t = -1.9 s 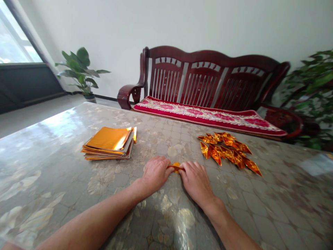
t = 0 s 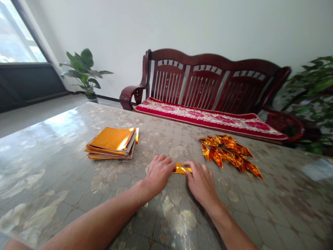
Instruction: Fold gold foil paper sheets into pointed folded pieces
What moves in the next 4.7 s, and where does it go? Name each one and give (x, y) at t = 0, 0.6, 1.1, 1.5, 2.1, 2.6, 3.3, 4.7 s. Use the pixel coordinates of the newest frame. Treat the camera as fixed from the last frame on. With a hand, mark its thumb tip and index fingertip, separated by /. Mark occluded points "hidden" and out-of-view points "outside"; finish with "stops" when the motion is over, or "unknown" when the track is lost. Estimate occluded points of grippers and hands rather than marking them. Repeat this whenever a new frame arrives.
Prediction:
right hand: (189, 171)/(185, 166) (191, 171)/(188, 166) (193, 172)/(188, 167) (190, 173)/(186, 172) (183, 172)/(184, 171) (183, 171)/(183, 173) (182, 170)/(179, 169) (180, 168)/(180, 173)

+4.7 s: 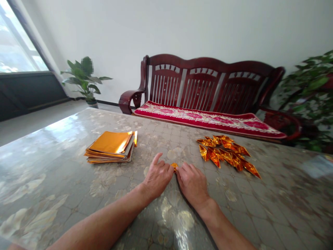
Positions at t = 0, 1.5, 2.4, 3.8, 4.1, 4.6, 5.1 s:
folded gold foil paper: (174, 167) (177, 169) (176, 176) (174, 179) stops
left hand: (169, 168)/(169, 173) (172, 168)/(173, 171) (174, 171)/(177, 172) stops
right hand: (178, 170)/(178, 174) (183, 167)/(181, 162) (183, 168)/(179, 161) (183, 170)/(178, 166) (182, 171)/(175, 168) (183, 169)/(177, 168) (182, 171)/(178, 171)

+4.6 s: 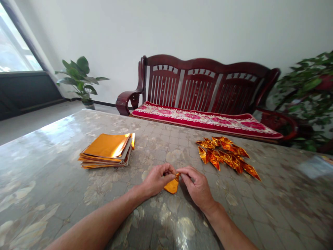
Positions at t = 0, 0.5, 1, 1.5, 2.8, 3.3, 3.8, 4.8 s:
folded gold foil paper: (173, 184) (173, 184) (173, 183) (173, 183) (173, 179) (175, 177) (178, 174) (177, 174)

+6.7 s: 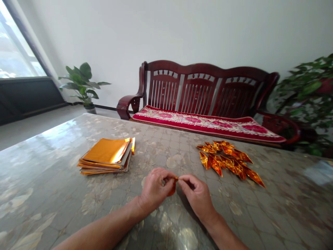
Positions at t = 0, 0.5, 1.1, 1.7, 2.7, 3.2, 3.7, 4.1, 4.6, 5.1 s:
folded gold foil paper: (173, 187) (173, 190) (173, 191) (172, 191) (172, 193) (173, 192) (174, 197) (173, 194) (176, 191) (176, 189)
left hand: (170, 179)/(176, 180) (172, 181)/(177, 181) (173, 181)/(177, 182) (173, 178)/(175, 180) (175, 179)/(177, 183) (175, 181)/(178, 183) (176, 184)/(177, 188) (175, 181)/(175, 185) (175, 182)/(177, 187) (174, 176)/(174, 186)

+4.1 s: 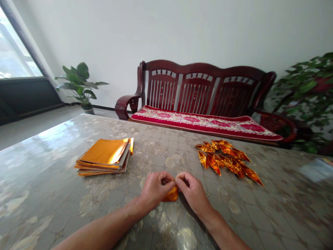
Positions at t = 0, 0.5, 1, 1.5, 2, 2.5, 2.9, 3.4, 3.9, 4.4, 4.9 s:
folded gold foil paper: (172, 194) (174, 191) (175, 188) (178, 184) (181, 181) (182, 180) (180, 178) (176, 174) (173, 175) (172, 176) (172, 179)
left hand: (174, 181)/(174, 185) (173, 181)/(175, 186) (173, 176)/(173, 186) (171, 171)/(180, 182) (173, 179)/(178, 178) (175, 183)/(179, 179) (172, 180)/(176, 172) (170, 173)/(171, 178) (168, 172)/(168, 174) (168, 172)/(171, 171) (171, 172)/(172, 173)
right hand: (177, 178)/(177, 184) (179, 176)/(180, 182) (180, 175)/(181, 181) (185, 171)/(184, 175) (188, 169)/(187, 173) (187, 169)/(187, 173) (188, 171)/(188, 172) (182, 174)/(186, 176) (178, 182)/(174, 168) (177, 185)/(173, 165) (176, 187)/(173, 168)

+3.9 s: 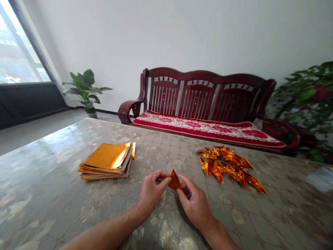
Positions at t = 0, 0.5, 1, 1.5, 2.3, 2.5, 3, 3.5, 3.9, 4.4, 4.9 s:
folded gold foil paper: (174, 181) (174, 183) (174, 186) (173, 189) (174, 190) (174, 189) (174, 185) (176, 186) (176, 187) stops
left hand: (170, 178)/(170, 180) (170, 178)/(173, 177) (173, 178)/(174, 180) (173, 179)/(174, 180) (174, 181)/(174, 182) (175, 181)/(173, 181) (176, 179)/(173, 180) (177, 181)/(174, 182) (177, 182)/(174, 183) (175, 185)/(173, 185) (174, 183)/(175, 182)
right hand: (180, 188)/(176, 174) (179, 192)/(175, 171) (178, 194)/(175, 174) (177, 197)/(175, 176) (177, 198)/(175, 178) (178, 196)/(175, 177) (180, 187)/(175, 176) (182, 185)/(176, 178) (181, 186)/(176, 181) (181, 187)/(176, 184) (181, 188)/(176, 184)

